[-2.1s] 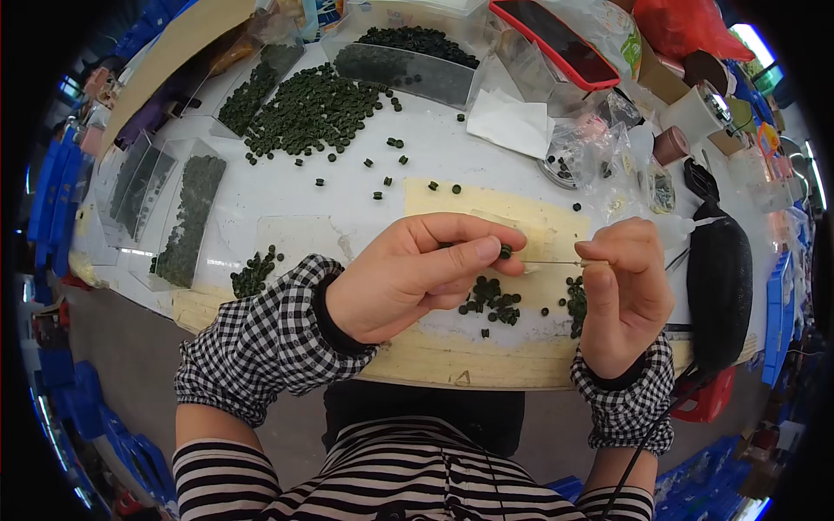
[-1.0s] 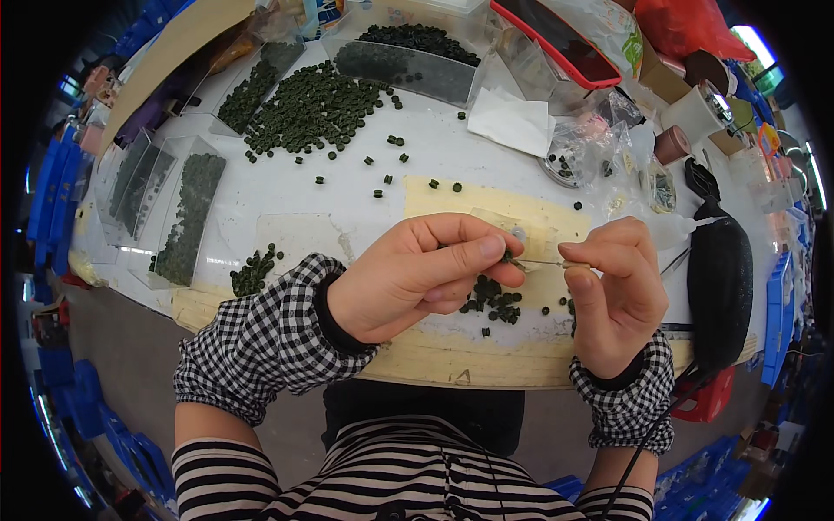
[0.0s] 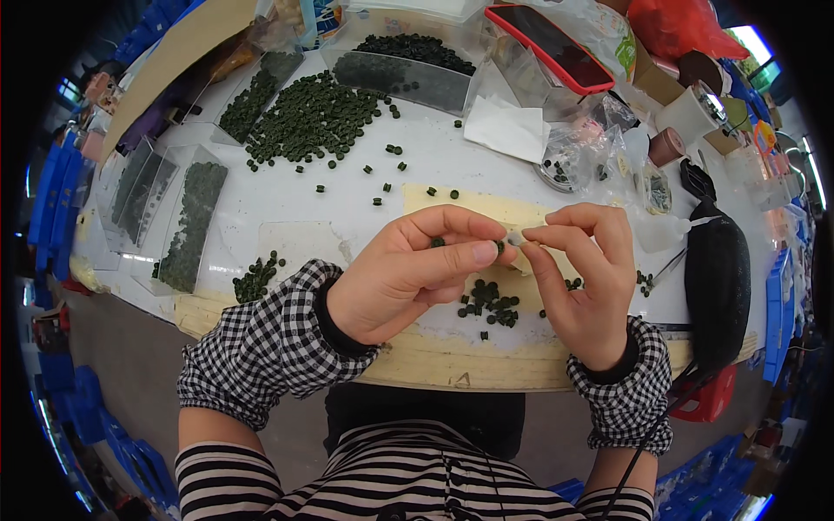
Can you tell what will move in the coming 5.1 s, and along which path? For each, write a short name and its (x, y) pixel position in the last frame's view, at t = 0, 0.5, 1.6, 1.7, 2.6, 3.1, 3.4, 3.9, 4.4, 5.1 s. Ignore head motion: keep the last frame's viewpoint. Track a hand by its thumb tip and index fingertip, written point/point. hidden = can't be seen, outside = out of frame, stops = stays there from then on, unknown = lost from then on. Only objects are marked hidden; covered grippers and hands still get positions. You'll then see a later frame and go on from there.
thin needle tool with brass handle: (525, 241) hidden hidden hidden hidden hidden hidden hidden (577, 245) (565, 261)
handful of dark green beads: (438, 242) (427, 240) (423, 245) (423, 246) (420, 251) (421, 247) (424, 240) (408, 240) (445, 252) (443, 260)
left hand: (476, 245)/(496, 233) (479, 249)/(487, 227) (485, 259)/(492, 233) (484, 259)/(493, 234) (482, 262)/(495, 240) (480, 264)/(488, 242) (479, 244)/(485, 227) (414, 183)/(433, 184) (454, 215)/(480, 247) (464, 241)/(499, 241)
right hand: (536, 250)/(543, 233) (523, 282)/(515, 246) (520, 283)/(510, 243) (519, 283)/(510, 243) (515, 285)/(504, 248) (518, 284)/(508, 246) (518, 279)/(506, 241) (541, 248)/(544, 216) (593, 247)/(596, 231) (581, 260)/(583, 246)

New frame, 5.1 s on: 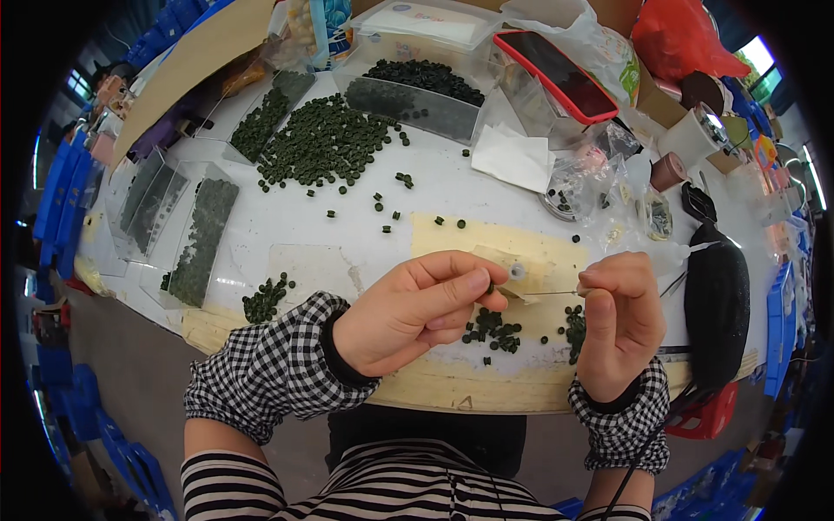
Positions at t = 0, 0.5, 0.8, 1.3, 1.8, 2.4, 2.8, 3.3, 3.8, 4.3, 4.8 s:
thin needle tool with brass handle: (568, 292) (562, 298) (561, 301) (554, 302) (541, 303) (537, 301) (545, 270) (537, 274) (528, 278) stops
small dark green bead: (490, 287) (497, 298) (497, 299) (495, 300) (500, 306) (499, 303) (496, 291) stops
handful of dark green beads: (452, 289) (450, 293) hidden hidden hidden hidden (447, 290) (433, 281) (428, 285) (421, 294) (420, 293)
left hand: (472, 271)/(506, 272) (481, 293)/(509, 281) (480, 290)/(508, 281) (477, 284)/(502, 288) (483, 291)/(510, 293) (481, 290)/(509, 292) (479, 293)/(497, 277) (479, 293)/(487, 271) (482, 304)/(492, 277) (478, 309)/(492, 286) (481, 306)/(493, 279)
right hand: (584, 291)/(585, 278) (582, 296)/(578, 283) (582, 299)/(577, 286) (573, 302)/(570, 289) (569, 299)/(558, 288) (559, 299)/(552, 285) (559, 269)/(565, 263) (526, 307)/(521, 279) (515, 317)/(507, 284) (510, 322)/(501, 290) (511, 323)/(504, 287)

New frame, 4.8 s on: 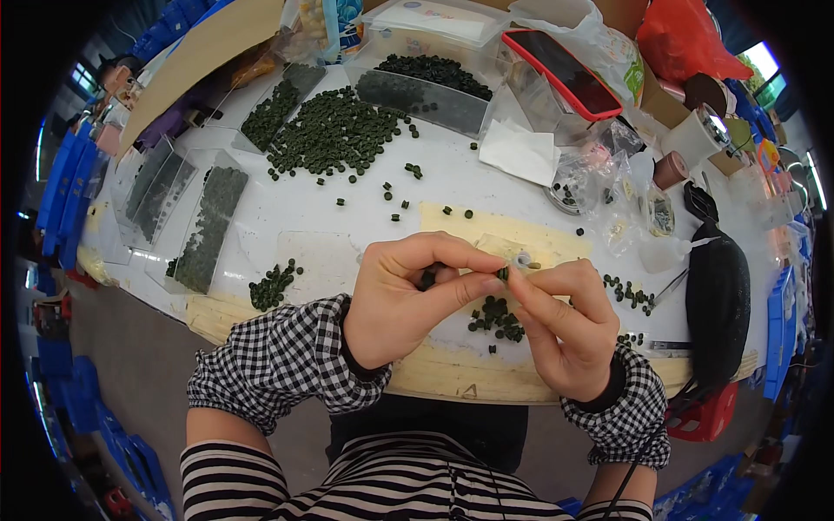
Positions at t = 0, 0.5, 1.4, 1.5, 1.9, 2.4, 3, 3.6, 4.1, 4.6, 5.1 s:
thin needle tool with brass handle: (533, 264) (533, 264) (533, 264) (533, 264) (533, 264) (533, 264) (533, 264) (527, 262) (544, 264) (563, 267) (556, 275)
small dark green bead: (503, 274) (503, 277) (496, 253) (498, 260) (499, 263) (498, 264) hidden hidden hidden hidden hidden
small dark green bead: hidden hidden hidden hidden hidden hidden hidden hidden (485, 249) (493, 267) (501, 286)
handful of dark green beads: (427, 277) (427, 279) (431, 258) (432, 261) (430, 267) (430, 267) (412, 237) hidden hidden hidden (454, 281)
left hand: (487, 291)/(499, 264) (482, 294)/(497, 273) (486, 270)/(487, 248) (487, 278)/(489, 254) (482, 283)/(491, 262) (483, 279)/(490, 258) (419, 197)/(432, 195) (450, 218)/(481, 227) (469, 244)/(496, 237) (482, 273)/(505, 262) (492, 301)/(509, 274)
right hand: (516, 309)/(511, 271) (514, 313)/(507, 276) (538, 291)/(534, 254) (527, 294)/(522, 257) (514, 305)/(504, 267) (515, 305)/(506, 265) (577, 249)/(575, 221) (545, 273)/(550, 256) (525, 268)/(529, 250) (576, 263)/(582, 245) (574, 270)/(572, 252)

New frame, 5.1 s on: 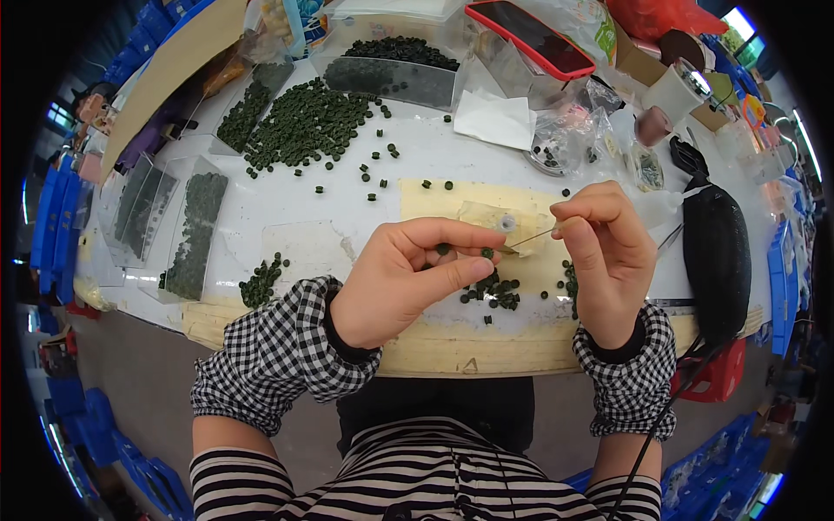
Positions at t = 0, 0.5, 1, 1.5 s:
thin needle tool with brass handle: (541, 233) (535, 251) (537, 219) (541, 225)
right hand: (560, 227)/(556, 209) (551, 245)/(547, 231) (551, 212)/(558, 208) (550, 223)/(560, 213)

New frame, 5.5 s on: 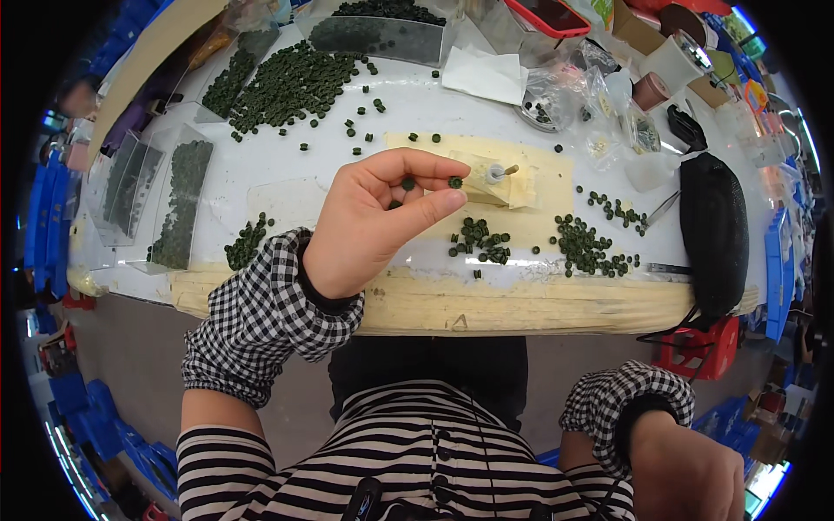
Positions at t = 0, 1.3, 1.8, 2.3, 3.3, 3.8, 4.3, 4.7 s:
small dark green bead: (455, 182) (443, 174) (438, 174) (437, 175) (432, 176) (433, 175) (445, 188) (454, 198)
left hand: (458, 203)/(463, 173) (443, 192)/(449, 163) (437, 193)/(443, 162) (437, 197)/(443, 168) (432, 196)/(438, 169) (432, 195)/(438, 170) (450, 206)/(452, 183) (454, 217)/(462, 190)

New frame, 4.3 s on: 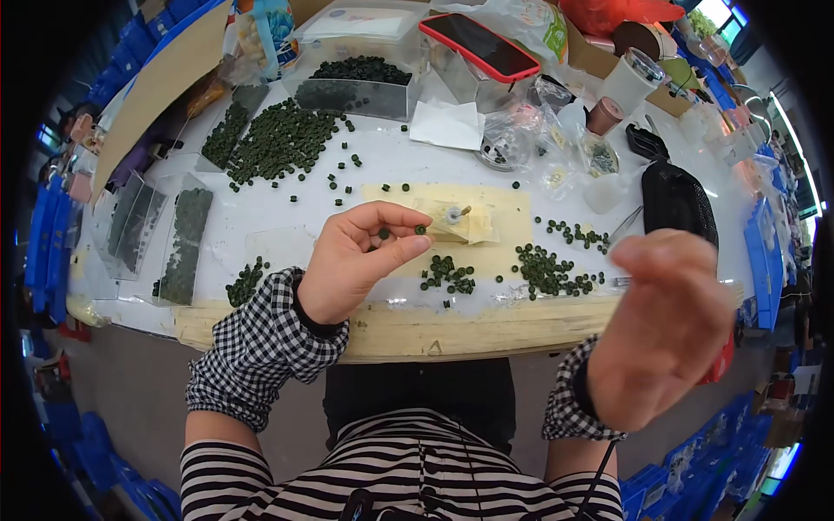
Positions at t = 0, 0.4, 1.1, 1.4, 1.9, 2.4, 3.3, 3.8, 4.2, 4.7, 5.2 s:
handful of dark green beads: (382, 236) (385, 241) (381, 241) (375, 236) (368, 243) (364, 241) (363, 247) (362, 244) (363, 246) (365, 238) (367, 231)
left hand: (423, 245)/(426, 224) (427, 255)/(434, 230) (432, 253)/(437, 228) (426, 243)/(428, 216) (420, 240)/(427, 208) (417, 239)/(425, 208) (416, 238)/(425, 206) (419, 241)/(427, 206) (417, 240)/(428, 202) (402, 195)/(421, 204) (378, 192)/(395, 182)
right hand: (646, 372)/(644, 265) (765, 416)/(797, 349) (620, 190)/(624, 165) (477, 215)/(468, 197) (454, 244)/(432, 211) (448, 246)/(428, 212) (451, 245)/(428, 214) (450, 244)/(430, 212) (449, 246)/(429, 213) (495, 191)/(486, 166) (482, 213)/(482, 199)

